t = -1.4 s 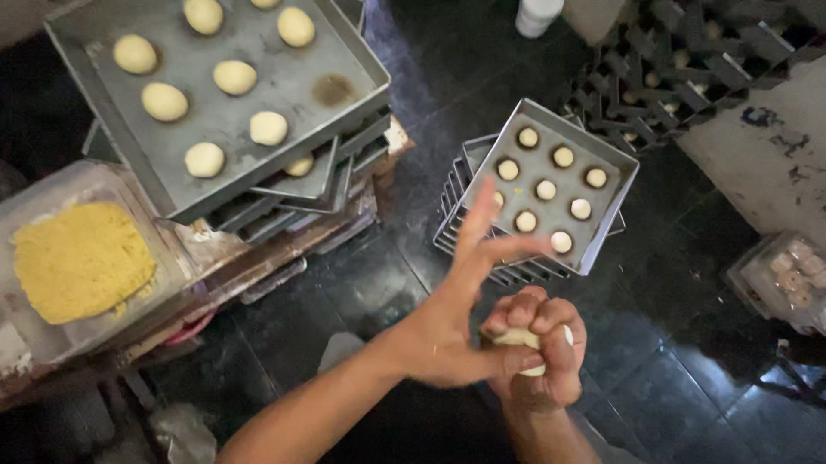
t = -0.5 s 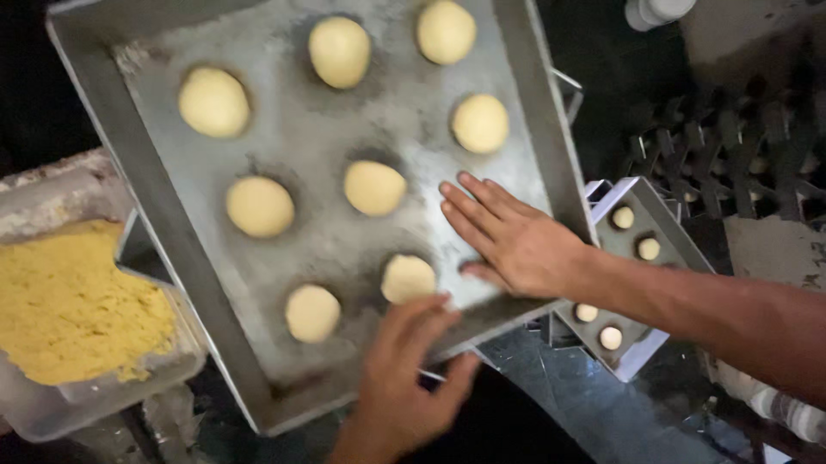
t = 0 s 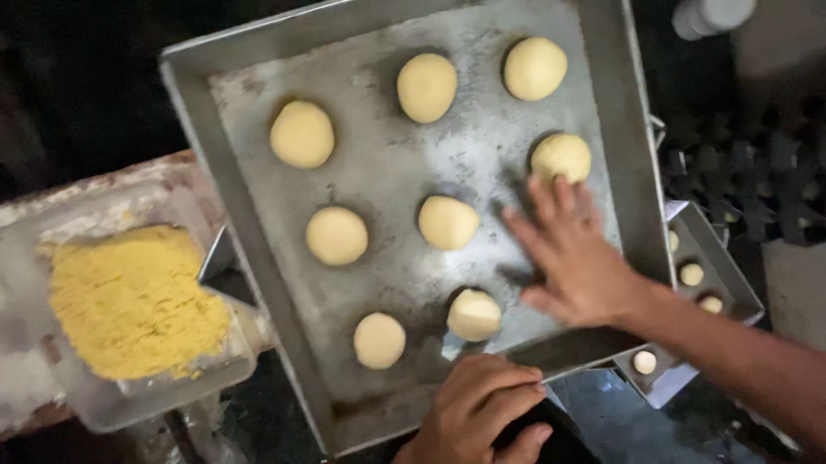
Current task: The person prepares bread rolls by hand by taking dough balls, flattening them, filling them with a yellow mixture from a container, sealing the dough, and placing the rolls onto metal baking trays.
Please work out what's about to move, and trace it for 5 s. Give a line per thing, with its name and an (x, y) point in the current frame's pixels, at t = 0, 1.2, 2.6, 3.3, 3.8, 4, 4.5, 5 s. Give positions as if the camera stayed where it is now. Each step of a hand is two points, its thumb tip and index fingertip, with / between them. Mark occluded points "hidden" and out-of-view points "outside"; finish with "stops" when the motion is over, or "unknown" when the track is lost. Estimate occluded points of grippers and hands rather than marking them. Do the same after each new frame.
pale dough ball: (561, 159) (262, 428) (139, 316) (217, 365) outside outside outside outside
left hand: (548, 427)/(536, 392) (280, 446)/(257, 410) (156, 321)/(130, 293) (244, 367)/(220, 324) outside outside unknown
right hand: (515, 290)/(511, 205) (280, 389)/(283, 371) (124, 324)/(124, 310) (234, 399)/(225, 385) outside outside outside outside

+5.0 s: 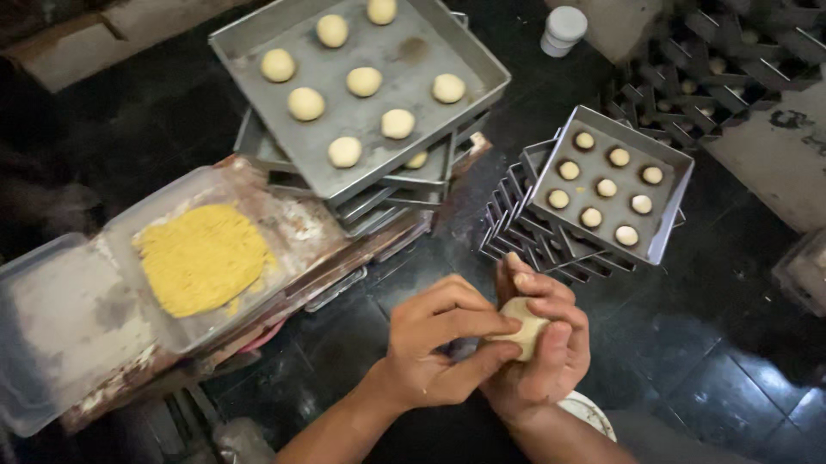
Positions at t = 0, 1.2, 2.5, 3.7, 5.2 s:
pale dough ball: (520, 327) hidden (421, 38) stops
pale dough ball: (363, 81) (363, 81) (433, 213) (187, 320) (255, 242)
left hand: (520, 350)/(515, 324) (378, 153)/(354, 129) (441, 238)/(405, 204) (216, 314)/(185, 308) (297, 224)/(259, 183)
right hand: (565, 325)/(535, 299) (423, 73)/(419, 57) (441, 196)/(433, 214) (240, 291)/(234, 285) (286, 254)/(278, 235)

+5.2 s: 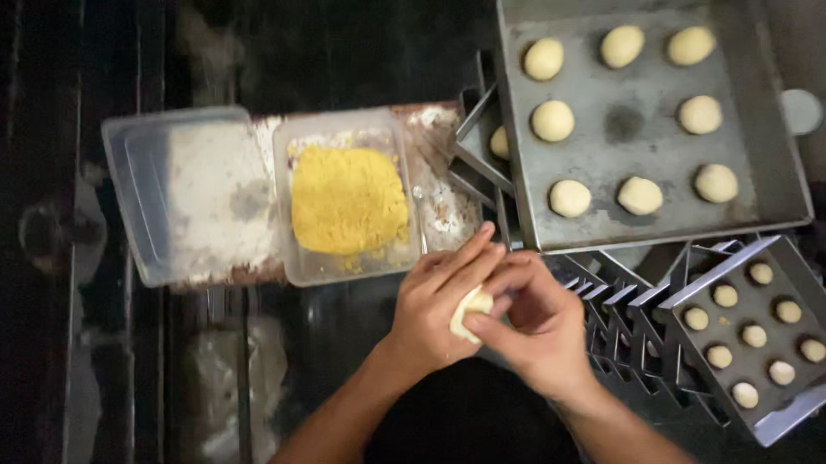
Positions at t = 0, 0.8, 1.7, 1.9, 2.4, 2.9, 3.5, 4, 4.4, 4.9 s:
pale dough ball: (470, 313) (507, 456) outside outside (692, 160) (640, 116) stops
pale dough ball: (552, 120) (552, 120) (552, 120) (552, 120) (552, 120) (552, 120) (618, 259) (504, 349) (329, 310) (305, 271)
left hand: (507, 297)/(501, 241) outside outside outside (607, 229)/(590, 189) (597, 236)/(592, 213) (615, 244)/(600, 240) (530, 362)/(518, 329) (353, 301)/(328, 289) (318, 272)/(290, 252)
right hand: (473, 318)/(479, 297) outside/(516, 380) outside outside (666, 153)/(659, 146) (607, 145)/(624, 92) (627, 264)/(624, 243) (518, 351)/(530, 332) (348, 254)/(346, 233) (348, 252)/(334, 246)

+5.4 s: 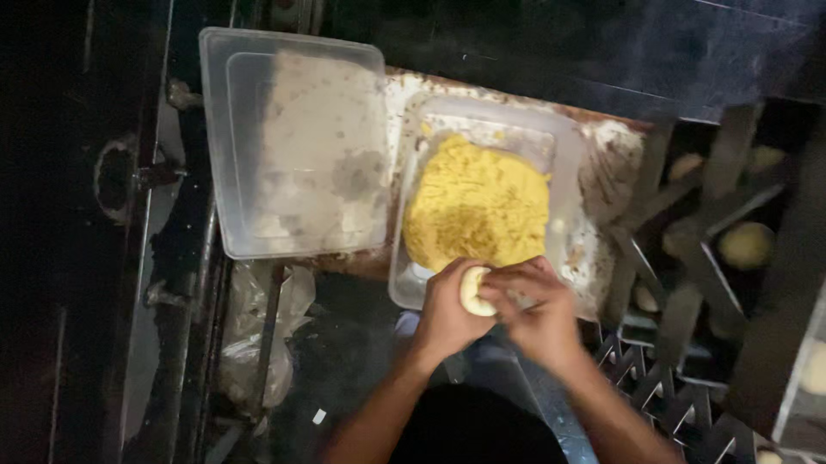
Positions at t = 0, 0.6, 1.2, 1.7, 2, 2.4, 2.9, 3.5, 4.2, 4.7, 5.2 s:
pale dough ball: (478, 291) (615, 381) outside outside outside outside outside outside outside stops
pale dough ball: outside outside outside outside outside outside outside outside outside outside (548, 416)
left hand: (499, 303)/(487, 269) (596, 379)/(604, 333) outside outside outside outside outside outside outside (780, 432)/(742, 423) (577, 418)/(556, 388)
right hand: (488, 295)/(492, 282) (597, 382)/(609, 371) outside outside outside outside outside outside outside outside (552, 358)/(555, 346)

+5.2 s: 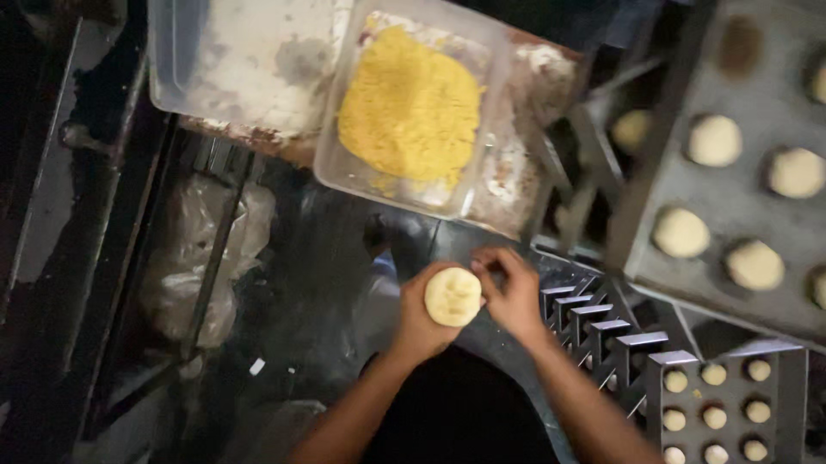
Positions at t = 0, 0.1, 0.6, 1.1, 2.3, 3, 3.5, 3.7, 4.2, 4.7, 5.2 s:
pale dough ball: (453, 296) (405, 281) (303, 234) (335, 183) (455, 194) (639, 293) outside outside outside outside outside
left hand: (481, 304)/(465, 275) (436, 289)/(418, 263) (338, 242)/(320, 217) (363, 187)/(341, 162) (474, 203)/(471, 172) (604, 285)/(656, 244) outside outside outside outside outside
right hand: (476, 267)/(478, 254) (452, 238)/(440, 221) (412, 224)/(402, 211) (403, 165)/(399, 149) (479, 193)/(485, 179) (599, 298)/(626, 293) outside outside outside/(670, 462) outside outside

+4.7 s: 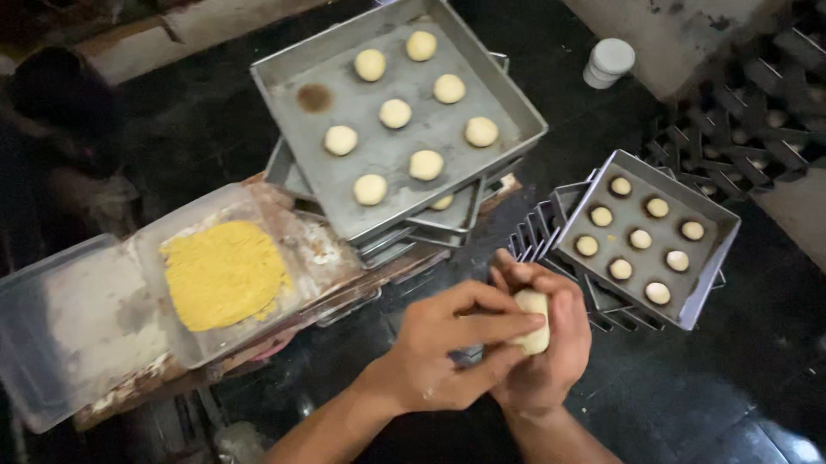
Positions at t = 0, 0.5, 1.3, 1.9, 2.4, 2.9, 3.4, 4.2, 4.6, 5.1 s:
pale dough ball: (530, 322) (658, 294) (482, 188) (378, 137) (310, 104) stops
pale dough ball: (370, 64) (370, 64) (370, 64) (370, 64) (370, 64) (423, 186) (372, 312) (228, 321) (223, 314) (245, 280)
left hand: (517, 353)/(528, 326) (649, 315)/(664, 299) (418, 175)/(394, 139) (391, 192)/(377, 186) (382, 186)/(375, 183) (398, 167)/(404, 176) (402, 314)/(388, 296) (242, 315)/(213, 311) (241, 306)/(225, 300) (258, 279)/(240, 261)
right hand: (569, 303)/(538, 282) (689, 278)/(657, 268) (503, 159)/(485, 170) (313, 151)/(288, 120) (337, 100)/(328, 98) (429, 185)/(429, 186) (374, 307)/(376, 288) (273, 287)/(265, 279) (257, 265)/(258, 266) (252, 278)/(256, 260)

